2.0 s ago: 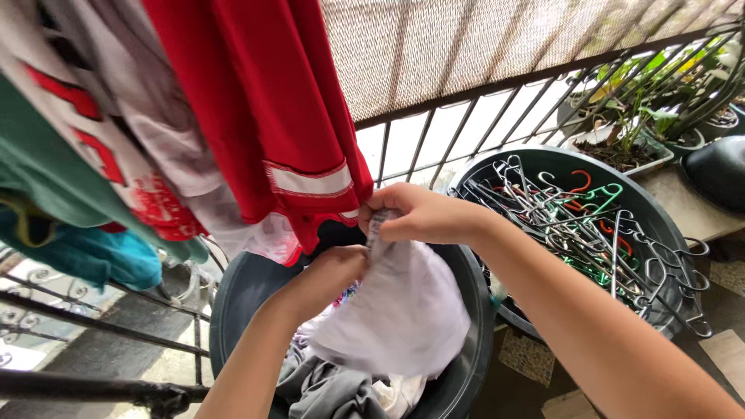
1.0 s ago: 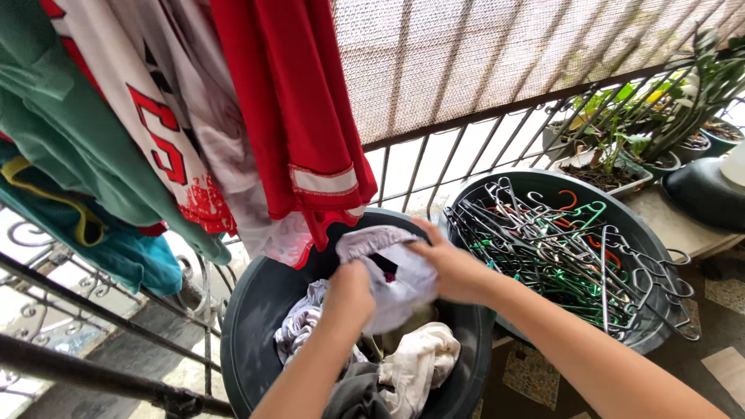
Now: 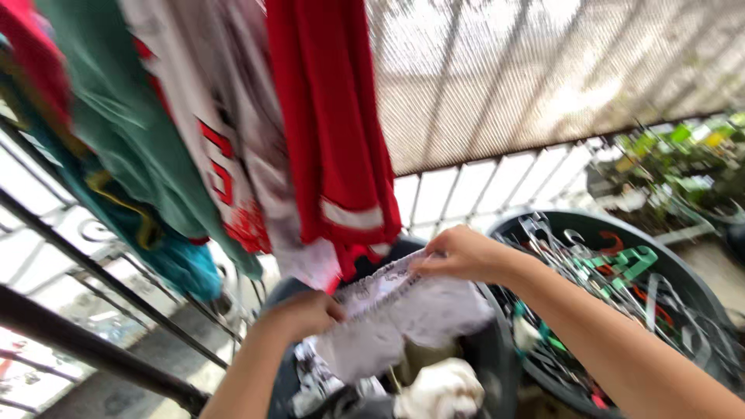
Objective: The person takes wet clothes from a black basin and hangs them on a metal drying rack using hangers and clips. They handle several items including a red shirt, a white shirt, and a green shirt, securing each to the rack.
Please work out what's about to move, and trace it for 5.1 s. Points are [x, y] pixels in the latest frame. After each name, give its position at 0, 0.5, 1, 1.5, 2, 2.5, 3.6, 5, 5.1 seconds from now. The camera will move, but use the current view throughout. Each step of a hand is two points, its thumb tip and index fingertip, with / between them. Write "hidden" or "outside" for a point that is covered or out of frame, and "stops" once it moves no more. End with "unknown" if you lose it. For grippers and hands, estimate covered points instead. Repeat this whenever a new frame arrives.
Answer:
white patterned shorts: [398, 317] [390, 292] [156, 213] [253, 116] [285, 86] [283, 67] [296, 68] [296, 39] [287, 58]
red shorts with white stripe: [332, 128] [332, 128] [332, 128] [364, 74] outside stops
left hand: [331, 329]/[342, 319] [312, 260]/[321, 221] [126, 25]/[174, 63] outside outside outside outside outside outside
right hand: [422, 275]/[434, 264] [292, 244]/[288, 225] outside outside outside outside outside outside outside

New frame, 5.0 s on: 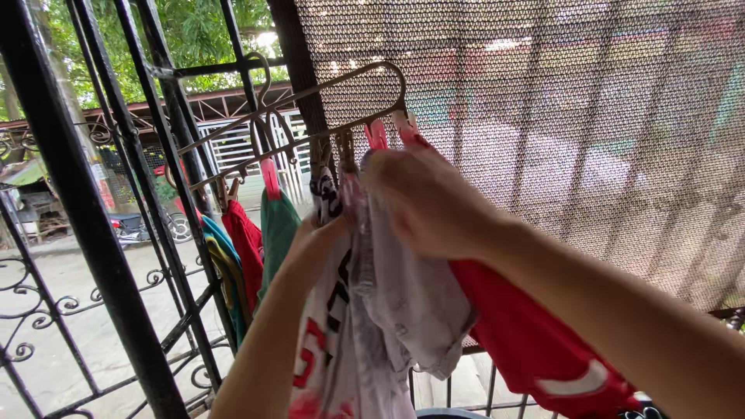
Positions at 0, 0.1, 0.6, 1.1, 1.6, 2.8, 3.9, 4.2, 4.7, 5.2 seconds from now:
white patterned shorts: [417, 285] [411, 295] [410, 290] [410, 290] [410, 290] [422, 279] [423, 251] [410, 261] [413, 274] [407, 300]
green garment: [277, 239] [277, 239] [277, 239] [280, 302] [353, 324] [312, 280] stops
left hand: [350, 216]/[350, 214] [347, 218]/[352, 221] [268, 226]/[272, 221] [251, 243]/[216, 213] [299, 256]/[243, 236] [386, 195]/[357, 173] [419, 347]/[421, 335] [426, 353]/[431, 346] [364, 396]/[372, 379] [373, 416]/[386, 397]
right hand: [392, 201]/[373, 186] [363, 243]/[342, 212] [356, 261]/[356, 255] [270, 225]/[280, 215] [336, 270]/[329, 235] [372, 176]/[398, 170] [477, 297]/[473, 290] [452, 320]/[454, 322] [486, 314]/[471, 310] [499, 327]/[470, 327]

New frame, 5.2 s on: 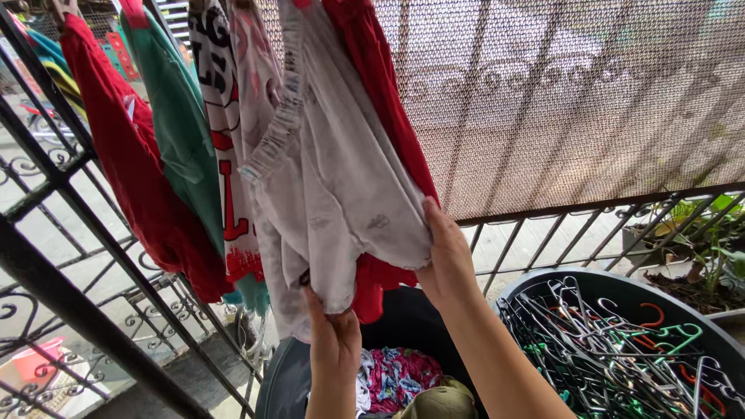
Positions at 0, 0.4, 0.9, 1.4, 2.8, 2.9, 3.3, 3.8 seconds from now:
white patterned shorts: [338, 175] [348, 173] [346, 185] [301, 179] [357, 148] [347, 140] [297, 133] [297, 133]
red shorts with white stripe: [387, 116] [387, 116] [387, 116] [387, 116] [489, 122] [475, 129] [372, 126] [372, 126]
left hand: [305, 290]/[320, 273] [343, 290]/[343, 282] [304, 309]/[310, 295] [300, 327]/[308, 315] [353, 214]/[365, 209] [349, 231]/[358, 218] [374, 331]/[384, 314] outside/[391, 401]
right hand: [435, 203]/[407, 204] [437, 214]/[438, 207] [466, 203]/[440, 188] [430, 237]/[452, 204] [597, 171]/[577, 126] [578, 179]/[574, 132] [473, 262]/[468, 230] [468, 373]/[456, 350]

